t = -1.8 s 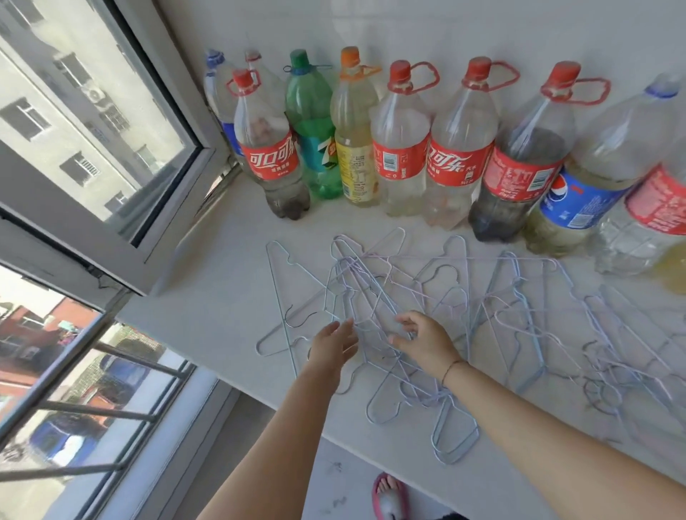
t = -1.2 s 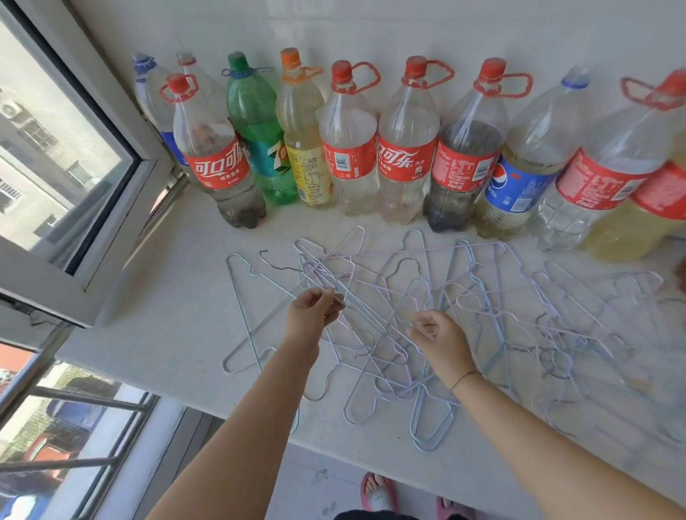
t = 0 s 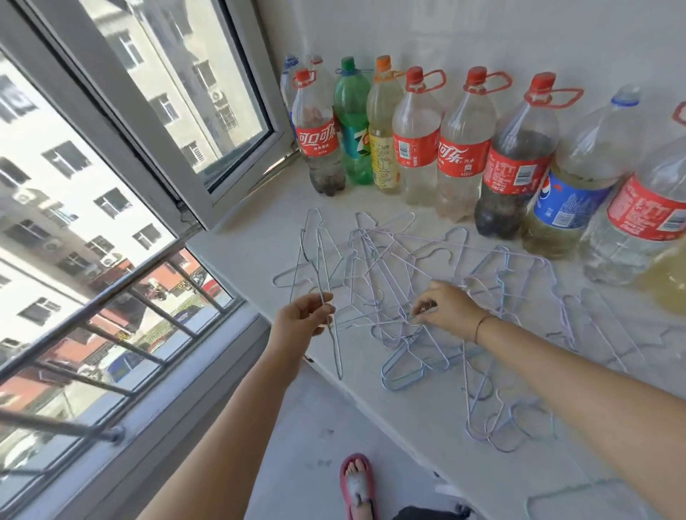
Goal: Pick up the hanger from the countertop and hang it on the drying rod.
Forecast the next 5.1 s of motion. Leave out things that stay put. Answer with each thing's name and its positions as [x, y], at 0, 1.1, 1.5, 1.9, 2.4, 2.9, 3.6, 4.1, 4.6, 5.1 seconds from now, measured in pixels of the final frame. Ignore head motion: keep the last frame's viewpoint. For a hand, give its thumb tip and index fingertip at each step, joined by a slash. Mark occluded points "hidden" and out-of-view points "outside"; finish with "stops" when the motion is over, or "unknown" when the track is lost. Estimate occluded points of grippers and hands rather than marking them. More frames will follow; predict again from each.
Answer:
white wire hanger: [326, 306] outside hidden hidden hidden hidden hidden hidden hidden hidden
white wire hanger: [413, 327] outside hidden hidden hidden hidden hidden hidden hidden hidden
left hand: [328, 307]/[331, 296] outside unknown
right hand: [415, 320]/[411, 313] outside unknown

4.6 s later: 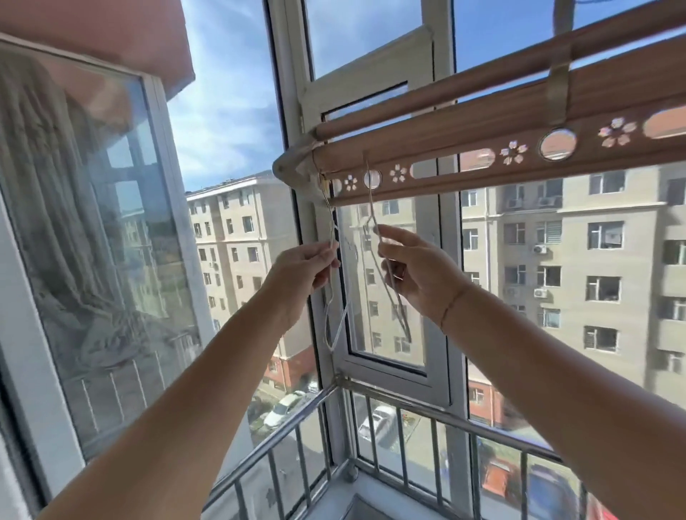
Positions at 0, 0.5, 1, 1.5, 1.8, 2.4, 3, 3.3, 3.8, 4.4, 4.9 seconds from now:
white wire hanger: [337, 273] [337, 283] [338, 289] [339, 288] [339, 288] hidden hidden hidden hidden hidden hidden
white wire hanger: [384, 268] [377, 285] [393, 295] [378, 299] [378, 299] hidden hidden hidden hidden hidden hidden
left hand: [332, 253]/[339, 248] [332, 265]/[341, 256] [333, 267]/[341, 271] [376, 401]/[376, 393] outside/[618, 449] unknown
right hand: [379, 250]/[371, 228] [376, 262]/[372, 241] [389, 271]/[385, 258] [500, 376]/[518, 344] outside unknown

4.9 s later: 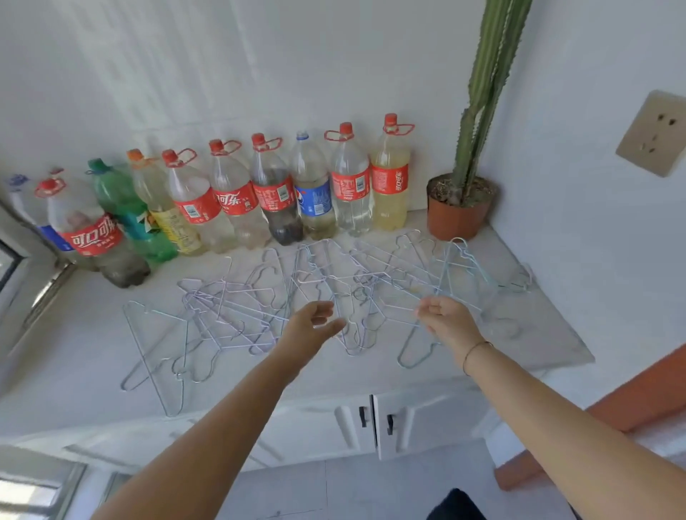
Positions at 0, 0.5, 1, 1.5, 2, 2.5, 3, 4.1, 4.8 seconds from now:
pale pink wire hanger: [384, 274] [384, 274] [384, 274] [392, 283] [390, 277] [365, 278] [318, 308] outside hidden
white wire hanger: hidden hidden hidden [487, 298] [485, 306] [463, 291] [415, 279] outside hidden
left hand: [345, 320]/[335, 306] [368, 276]/[359, 271] [376, 266]/[370, 258] [366, 236]/[371, 233] [365, 243]/[368, 237] [353, 251]/[359, 247] [321, 259]/[329, 252] unknown
right hand: [415, 311]/[418, 305] [406, 280]/[412, 282] [406, 255]/[407, 252] [477, 286]/[480, 291] [474, 282]/[477, 294] [458, 269]/[456, 264] [414, 249]/[410, 248] outside unknown

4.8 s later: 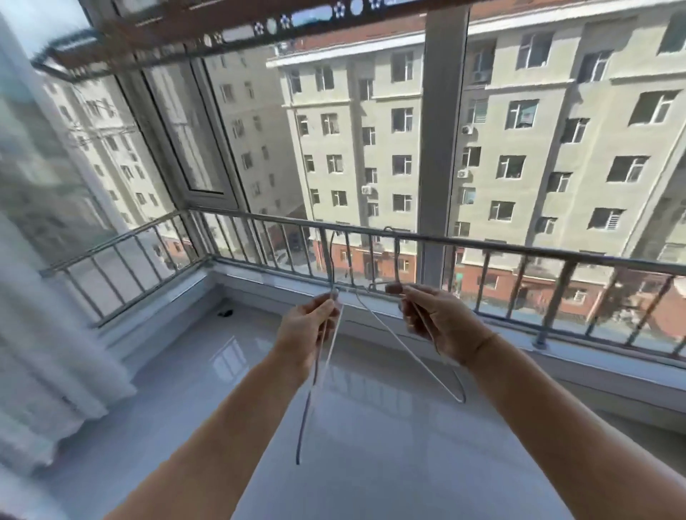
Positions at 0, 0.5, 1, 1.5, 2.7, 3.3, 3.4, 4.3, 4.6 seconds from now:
pale pink wire hanger: [322, 359] [174, 307] [126, 228] [79, 167] [104, 126] [110, 128] [110, 126] [114, 123] hidden
white wire hanger: [413, 338] [244, 272] [186, 199] [131, 144] [138, 118] [141, 121] [144, 123] [143, 121] hidden
left hand: [333, 304]/[341, 297] [181, 263]/[189, 257] [125, 194]/[132, 193] [85, 137]/[92, 137] [107, 105]/[114, 104] [111, 118]/[122, 123] [113, 129]/[125, 135] [186, 194]/[199, 186] [228, 212]/[245, 204]
right hand: [403, 290]/[386, 291] [234, 240]/[221, 242] [173, 175]/[163, 174] [126, 130]/[118, 126] [133, 103]/[129, 100] [145, 114]/[145, 116] [155, 127]/[153, 127] [200, 188]/[224, 180] [247, 209]/[270, 199]

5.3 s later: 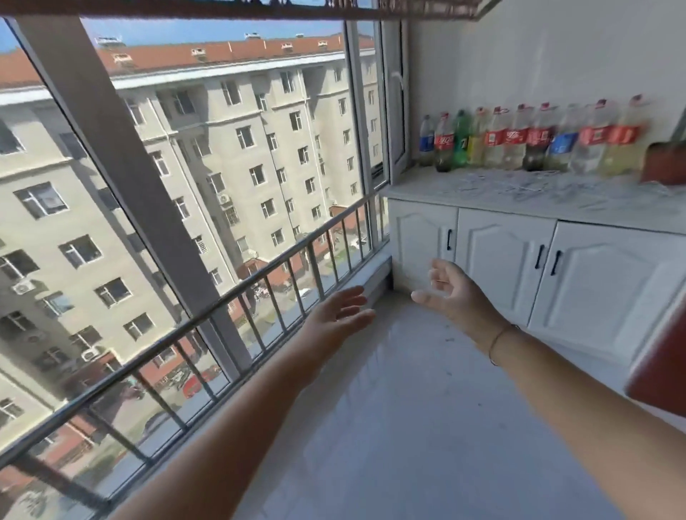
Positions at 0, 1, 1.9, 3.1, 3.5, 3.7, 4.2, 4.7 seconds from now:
pinkish white wire hanger: hidden hidden hidden [668, 200] [663, 186] [650, 178] [628, 169] [608, 161]
left hand: [374, 315]/[368, 289] [492, 186]/[491, 175] [580, 155]/[578, 151] [627, 169]/[626, 169] [636, 173]/[636, 174] [650, 164]/[650, 171] [638, 162]/[641, 163] [619, 153]/[621, 155]
right hand: [413, 292]/[425, 261] [531, 189]/[547, 176] [626, 175]/[630, 171] [674, 208]/[676, 203] [673, 188]/[677, 185] [656, 172]/[652, 166] [679, 184]/[673, 183] [667, 167]/[665, 167]

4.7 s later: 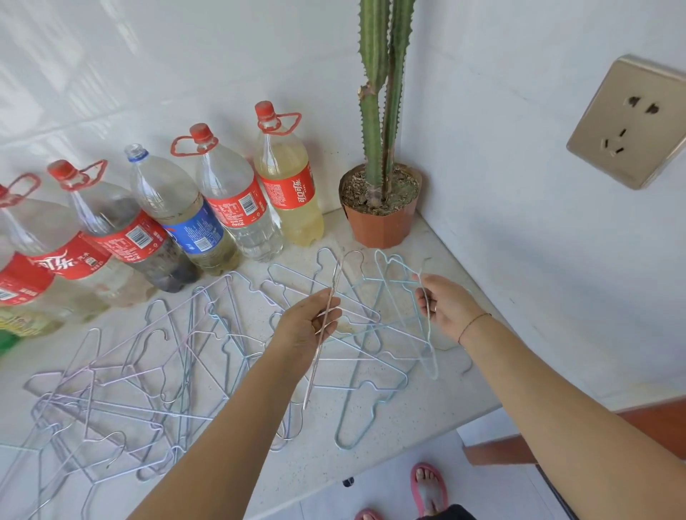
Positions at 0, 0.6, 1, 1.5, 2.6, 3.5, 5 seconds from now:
pinkish white wire hanger: [325, 327] [263, 365] outside hidden hidden hidden hidden
pale blue wire hanger: [412, 309] [349, 311] [256, 462] hidden hidden hidden hidden
left hand: [330, 293]/[337, 294] [252, 330]/[250, 305] outside unknown
right hand: [417, 277]/[416, 282] [338, 278]/[326, 284] [217, 453]/[189, 461] unknown

